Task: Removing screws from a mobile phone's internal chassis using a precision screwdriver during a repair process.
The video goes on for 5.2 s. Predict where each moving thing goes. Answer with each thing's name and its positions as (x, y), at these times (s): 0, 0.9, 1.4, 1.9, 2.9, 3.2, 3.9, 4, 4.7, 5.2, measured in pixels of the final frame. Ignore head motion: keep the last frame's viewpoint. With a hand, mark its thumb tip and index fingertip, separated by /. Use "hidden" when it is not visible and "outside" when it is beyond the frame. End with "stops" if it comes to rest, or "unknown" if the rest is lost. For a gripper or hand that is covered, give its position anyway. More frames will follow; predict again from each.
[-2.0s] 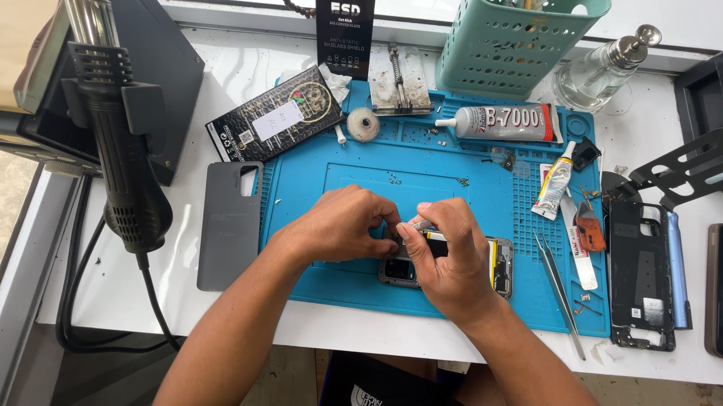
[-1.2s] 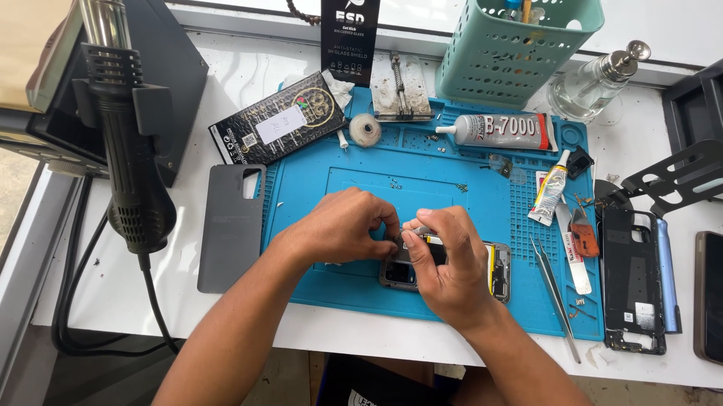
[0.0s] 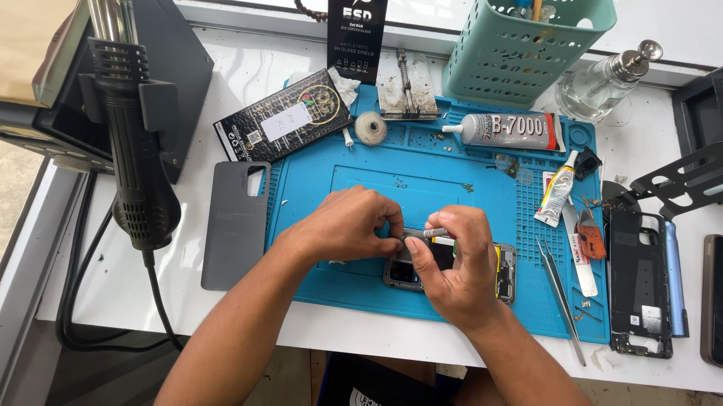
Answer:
silver precision screwdriver with red cap: (433, 232) (435, 233) (429, 233) (437, 233) (443, 221) (445, 222) (447, 224) (447, 223) (445, 225) (444, 228)
left hand: (398, 246)/(391, 240) (398, 247)/(392, 242) (398, 245)/(391, 242) (400, 247)/(392, 243) (388, 249)/(396, 233) (387, 250)/(399, 209) (390, 250)/(395, 235) stops
right hand: (414, 242)/(437, 216) (416, 241)/(439, 216) (417, 242)/(433, 216) (417, 240)/(447, 211) (432, 233)/(457, 194) (437, 232)/(461, 195) (432, 233)/(461, 198) (435, 233)/(463, 196) (433, 238)/(458, 199) (429, 239)/(453, 205)

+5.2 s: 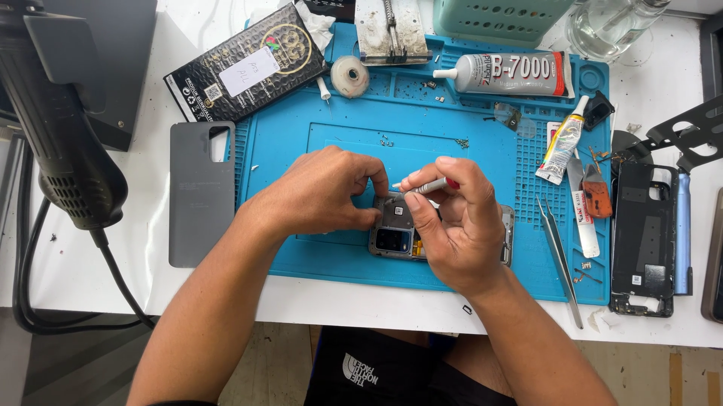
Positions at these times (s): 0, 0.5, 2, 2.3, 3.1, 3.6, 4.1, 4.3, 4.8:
silver precision screwdriver with red cap: (430, 186) (435, 189) (433, 182) (428, 183) (428, 176) (415, 176) (416, 181) (417, 183) (419, 187)
left hand: (375, 214)/(378, 199) (375, 214)/(378, 201) (371, 141)/(382, 133) (379, 137)/(388, 133) (377, 141)/(384, 109) (373, 139)/(382, 112) (367, 166)/(377, 166) (364, 185)/(379, 190) (367, 184)/(377, 191)
right hand: (414, 199)/(440, 159) (420, 201)/(448, 163) (416, 189)/(453, 153) (411, 188)/(438, 156) (409, 182)/(437, 144) (403, 183)/(419, 145) (408, 190)/(427, 154) (400, 197)/(429, 158) (399, 197)/(427, 163)

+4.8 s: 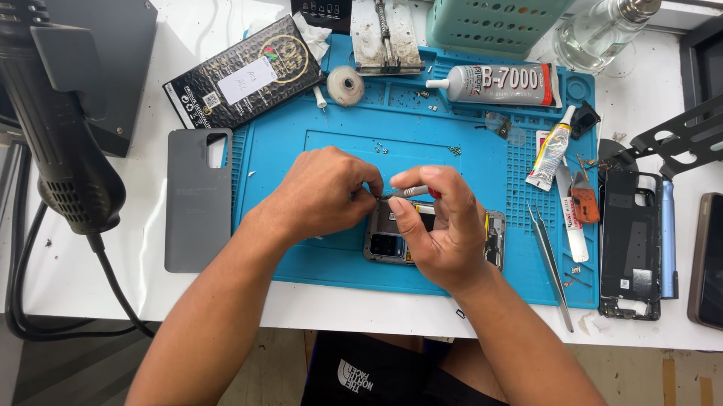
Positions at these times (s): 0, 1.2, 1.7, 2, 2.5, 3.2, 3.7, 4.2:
silver precision screwdriver with red cap: (413, 192) (423, 181) (426, 182) (424, 181) (424, 182) (420, 184) (426, 182) (414, 189)
left hand: (363, 189)/(373, 197) (364, 187)/(374, 197) (360, 175)/(366, 187) (362, 183)/(372, 193) (363, 187)/(375, 194) (366, 190)/(377, 195) (357, 171)/(369, 175) (360, 179)/(373, 186)
right hand: (394, 202)/(421, 168) (415, 192)/(445, 149) (422, 192)/(447, 150) (417, 189)/(446, 148) (412, 191)/(443, 150) (412, 196)/(434, 157) (420, 194)/(448, 151) (408, 199)/(427, 166)

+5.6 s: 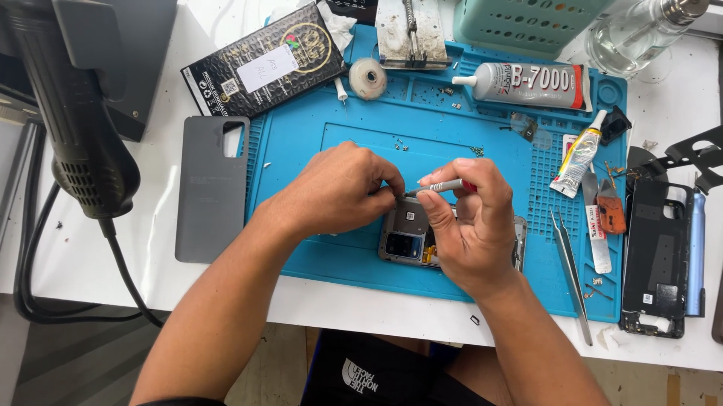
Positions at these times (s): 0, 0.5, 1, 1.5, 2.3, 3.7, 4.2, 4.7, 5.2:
silver precision screwdriver with red cap: (442, 187) (444, 182) (445, 184) (439, 187) (442, 187) (448, 184) (448, 186) (475, 185) (485, 177)
left hand: (383, 189)/(398, 196) (383, 189)/(398, 193) (389, 195)/(400, 196) (386, 199)/(398, 193) (387, 197)/(397, 193) (392, 195)/(395, 193) (391, 197)/(393, 197) (395, 197)/(390, 200) (387, 181)/(376, 185)
right hand: (430, 194)/(462, 159) (435, 197)/(460, 155) (438, 195)/(455, 159) (430, 199)/(446, 164) (433, 196)/(457, 162) (436, 195)/(471, 153) (428, 196)/(466, 157) (460, 191)/(523, 152) (473, 181)/(534, 141)

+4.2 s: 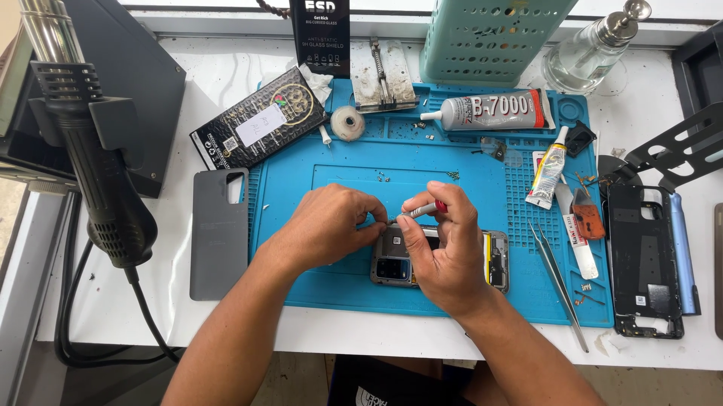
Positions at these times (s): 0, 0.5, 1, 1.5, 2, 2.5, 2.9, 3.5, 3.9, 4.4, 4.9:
silver precision screwdriver with red cap: (420, 211) (441, 208) (450, 200) (454, 197) (444, 201) (446, 202) (446, 200) (506, 190) (563, 217) (543, 228) (541, 229)
left hand: (376, 224)/(378, 224) (380, 224)/(376, 228) (371, 211)/(362, 215) (365, 179)/(359, 185) (381, 176)/(376, 171) (380, 169)/(376, 167) (373, 174)/(388, 172) (414, 233)/(411, 197) (414, 295)/(422, 224) (409, 297)/(415, 226) (408, 298)/(412, 226)
right hand: (405, 222)/(431, 184) (430, 214)/(477, 175) (441, 205)/(486, 165) (448, 200)/(491, 160) (434, 206)/(466, 164) (436, 207)/(468, 165) (439, 204)/(471, 163) (500, 189)/(555, 152) (552, 216)/(611, 188) (540, 228)/(586, 199) (537, 230)/(584, 202)

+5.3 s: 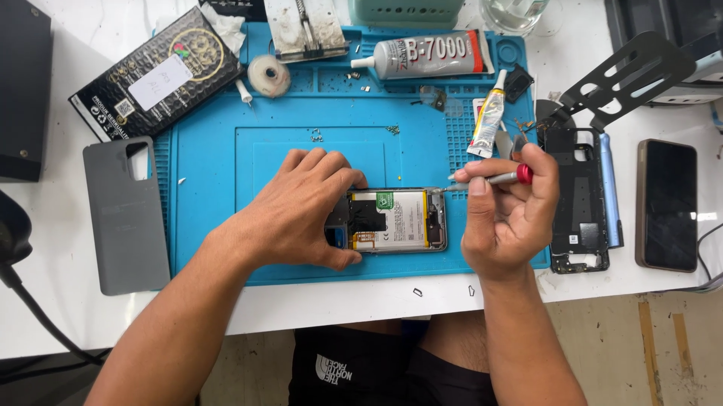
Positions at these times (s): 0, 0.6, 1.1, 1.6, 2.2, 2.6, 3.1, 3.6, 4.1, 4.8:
silver precision screwdriver with red cap: (490, 180) (471, 187) (474, 184) (480, 181) (484, 179) (484, 177) (468, 182) (461, 186) (465, 180) (465, 189)
opened phone with exposed battery: (384, 220) (372, 220) (367, 221) stops
left hand: (357, 264)/(360, 188) (344, 263)/(348, 190) (341, 293)/(343, 152) (329, 330)/(367, 176) (335, 325)/(384, 190) (382, 259)/(375, 177) (382, 274)/(393, 185) (377, 265)/(391, 179) (378, 264)/(391, 180) (377, 267)/(355, 195)
right hand: (483, 180)/(525, 147) (464, 187)/(501, 158) (467, 184)/(507, 150) (471, 181)/(515, 147) (471, 179)/(515, 145) (473, 178)/(518, 143) (445, 181)/(484, 159) (444, 189)/(467, 165) (449, 185)/(479, 155) (451, 196)/(484, 169)

